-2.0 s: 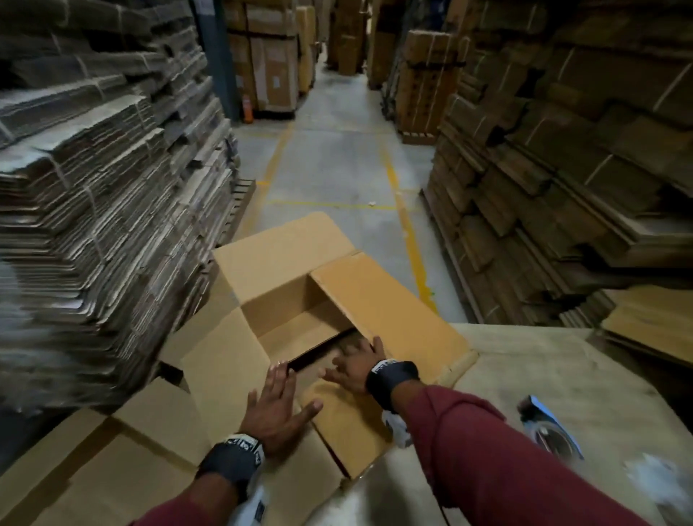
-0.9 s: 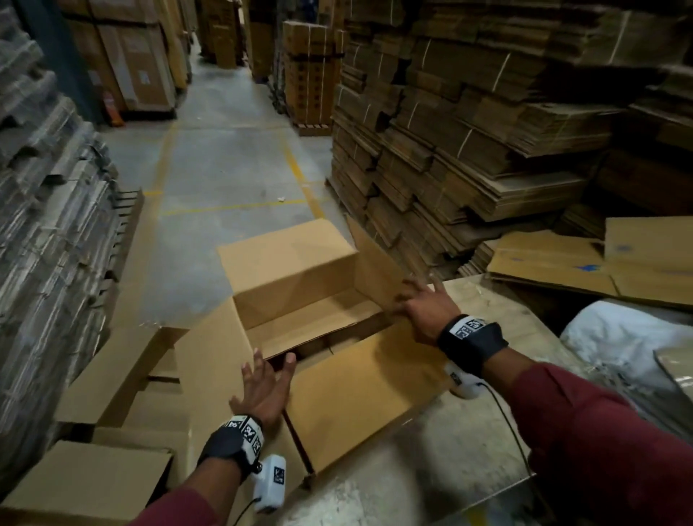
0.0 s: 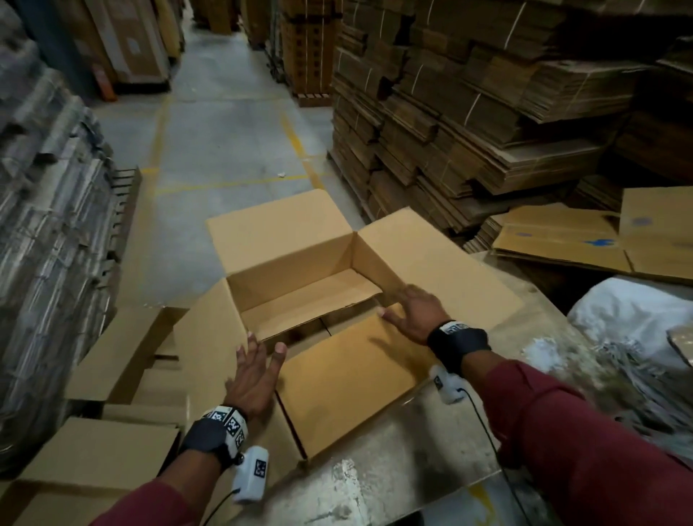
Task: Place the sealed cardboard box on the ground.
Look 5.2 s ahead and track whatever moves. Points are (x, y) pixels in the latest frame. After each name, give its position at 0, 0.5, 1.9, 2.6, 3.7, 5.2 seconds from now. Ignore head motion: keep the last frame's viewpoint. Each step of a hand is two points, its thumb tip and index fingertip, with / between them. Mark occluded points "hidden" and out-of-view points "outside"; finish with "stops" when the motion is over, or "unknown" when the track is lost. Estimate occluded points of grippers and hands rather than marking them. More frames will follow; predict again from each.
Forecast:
plain brown cardboard box: (325, 320) (313, 321) (275, 317) (56, 354) (103, 288) (206, 310)
left hand: (285, 345)/(265, 337) (273, 339)/(258, 335) (207, 366)/(212, 336) outside (75, 358)/(46, 338) (204, 348)/(188, 340)
right hand: (380, 309)/(390, 295) (305, 313)/(327, 333) (343, 374)/(338, 361) (74, 410)/(74, 399) (110, 321)/(108, 323) (258, 333)/(258, 328)

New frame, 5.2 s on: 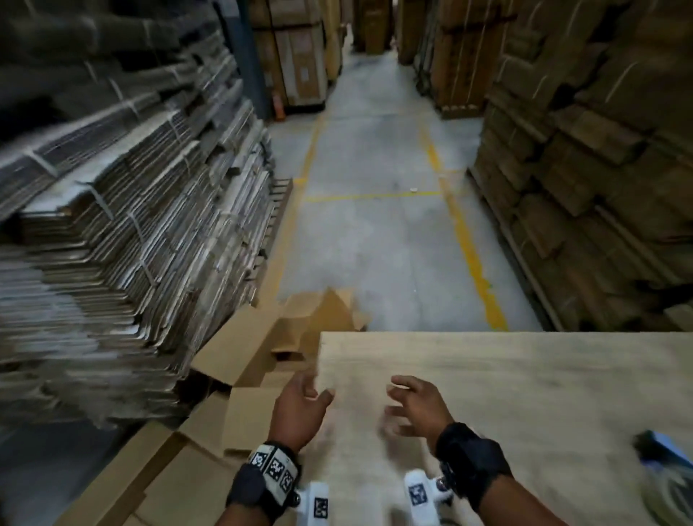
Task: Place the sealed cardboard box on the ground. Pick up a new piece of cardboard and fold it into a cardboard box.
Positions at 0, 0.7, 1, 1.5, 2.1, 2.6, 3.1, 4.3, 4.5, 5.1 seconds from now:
printed Flipkart cardboard box: (682, 316) (682, 316) (682, 316) outside outside outside (575, 280) (381, 254) (376, 229) (385, 260)
left hand: (333, 391)/(319, 375) outside outside outside outside outside/(688, 189) (644, 273)/(513, 261) (311, 206)/(299, 197) (258, 137)/(271, 142) (288, 276)/(281, 239)
right hand: (389, 388)/(388, 381) outside outside outside outside outside (642, 81)/(613, 25) (432, 176)/(428, 115) (423, 58)/outside (409, 86)/(367, 56)

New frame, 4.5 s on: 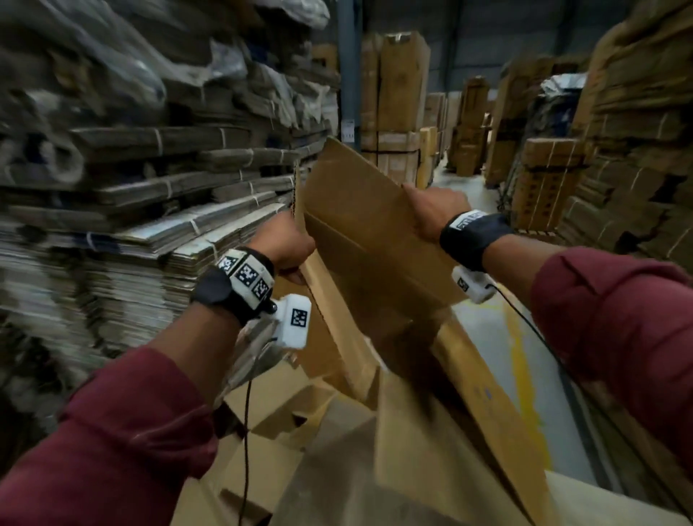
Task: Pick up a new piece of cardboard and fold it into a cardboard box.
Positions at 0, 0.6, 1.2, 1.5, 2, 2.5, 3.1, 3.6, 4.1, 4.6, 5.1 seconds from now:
printed Flipkart cardboard box: (395, 320) (389, 351) (378, 394) (375, 369) (393, 400) (407, 487) outside outside (410, 506) (430, 497) (431, 488)
left hand: (302, 245)/(308, 249) (295, 319)/(301, 300) (315, 387)/(263, 348) (303, 363)/(288, 362) (308, 390)/(297, 393) (312, 492)/(312, 471) outside/(356, 477) outside/(358, 490) (374, 522)/(351, 488) (361, 516)/(350, 474) outside/(466, 462)
right hand: (414, 217)/(406, 188) (408, 230)/(385, 210) (394, 284)/(374, 270) (383, 243)/(366, 234) (395, 269)/(374, 266) (402, 406)/(375, 401) outside/(435, 518) outside (434, 500)/(440, 481) (523, 503)/(535, 464) outside

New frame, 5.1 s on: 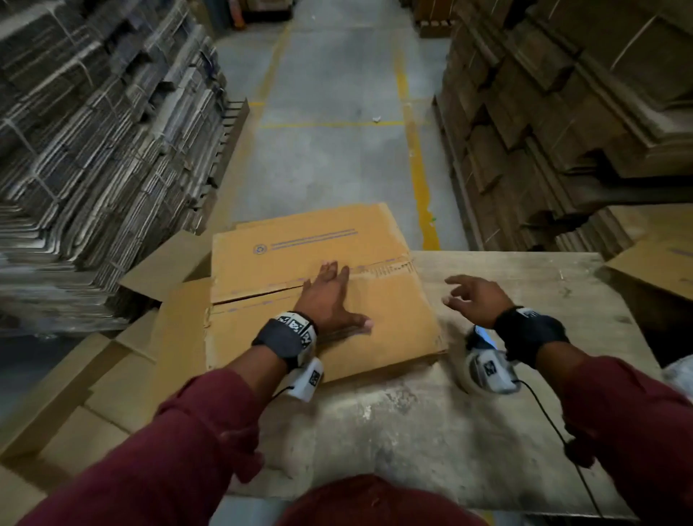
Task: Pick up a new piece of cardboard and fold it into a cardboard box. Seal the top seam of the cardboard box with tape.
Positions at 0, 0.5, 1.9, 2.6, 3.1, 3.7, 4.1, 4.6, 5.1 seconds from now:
printed Flipkart cardboard box: (319, 293) (316, 289) (346, 358) (345, 359) (342, 364) stops
blue tape dispenser: (479, 358) (484, 361) (369, 284) (383, 293) (306, 319) (230, 355) (214, 350) (265, 361) (290, 362)
left hand: (371, 323)/(342, 263) (388, 319)/(353, 255) (336, 294)/(329, 262) (324, 258)/(313, 248) (206, 302)/(254, 322) (196, 354)/(207, 356) (184, 352)/(187, 350) (173, 382)/(172, 378) (223, 366)/(209, 378)
right hand: (441, 299)/(447, 282) (491, 359)/(493, 358) (377, 282)/(359, 264) (392, 294)/(371, 251) (332, 330)/(288, 289) (236, 381)/(221, 326) (221, 369)/(220, 310) (285, 377)/(261, 346) (304, 373)/(282, 348)

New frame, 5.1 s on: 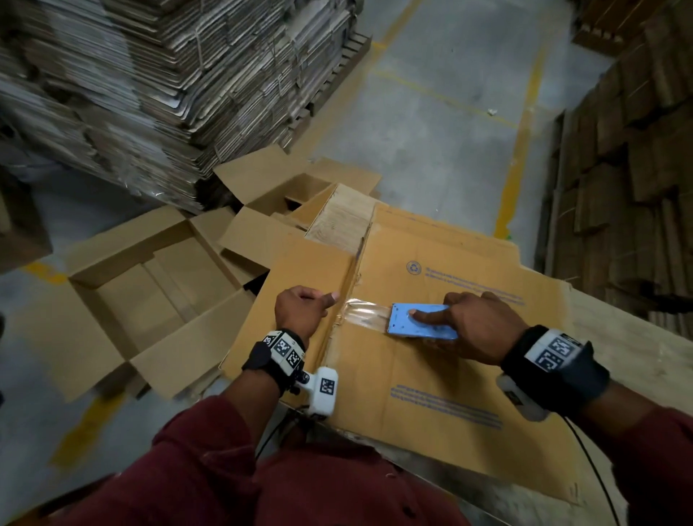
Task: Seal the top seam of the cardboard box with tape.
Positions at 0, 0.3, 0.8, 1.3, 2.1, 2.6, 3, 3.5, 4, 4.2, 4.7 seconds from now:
printed Flipkart cardboard box: (444, 347) (444, 347) (444, 347) (443, 347) (455, 353) (463, 345) (460, 344) (458, 340) (462, 345) (454, 340) (456, 342)
blue tape dispenser: (422, 322) (414, 324) (414, 324) (414, 324) (460, 336) (526, 352) (523, 352) (516, 351) stops
left hand: (338, 295)/(322, 300) (343, 299)/(331, 309) (339, 310)/(321, 336) (342, 274)/(362, 294) (390, 387)/(397, 314) (403, 377)/(398, 308) (521, 419)/(481, 344) (505, 413)/(474, 340) (431, 362)/(392, 298) (482, 388)/(442, 330) (412, 306)/(365, 277)
right hand: (429, 338)/(410, 305) (420, 339)/(403, 308) (421, 337)/(402, 308) (425, 337)/(401, 308) (464, 352)/(441, 324) (533, 361)/(507, 336) (535, 358)/(506, 341) (522, 369)/(499, 344) (520, 364)/(498, 339) stops

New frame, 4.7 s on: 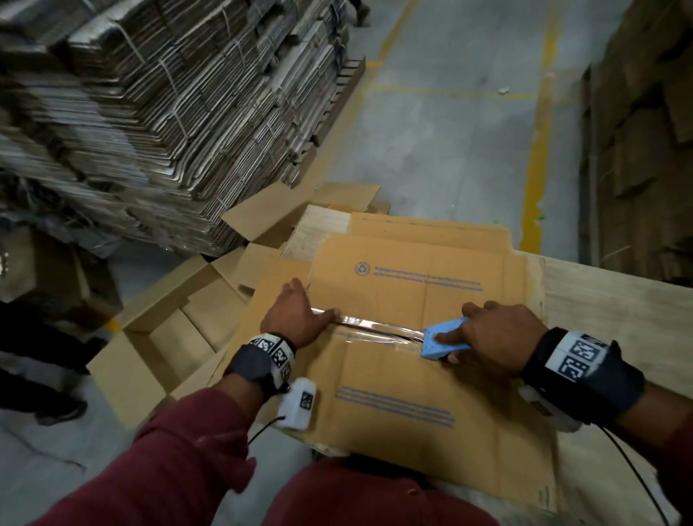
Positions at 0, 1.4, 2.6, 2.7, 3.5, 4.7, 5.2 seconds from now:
printed Flipkart cardboard box: (406, 342) (416, 339) (420, 337) (426, 340) (412, 341) (426, 334) (421, 331)
blue tape dispenser: (445, 339) (544, 340) (599, 372) (596, 371) (588, 371) (613, 366) (622, 362)
left hand: (343, 311)/(302, 290) (328, 293)/(318, 309) (332, 261)/(299, 256) (380, 269)/(351, 247) (469, 365)/(411, 322) (554, 378)/(515, 336) (550, 372)/(518, 332)
right hand: (442, 356)/(428, 333) (562, 362)/(528, 324) (599, 394)/(571, 359) (596, 392)/(568, 358) (610, 392)/(566, 355) (638, 387)/(591, 356) (661, 378)/(604, 355)

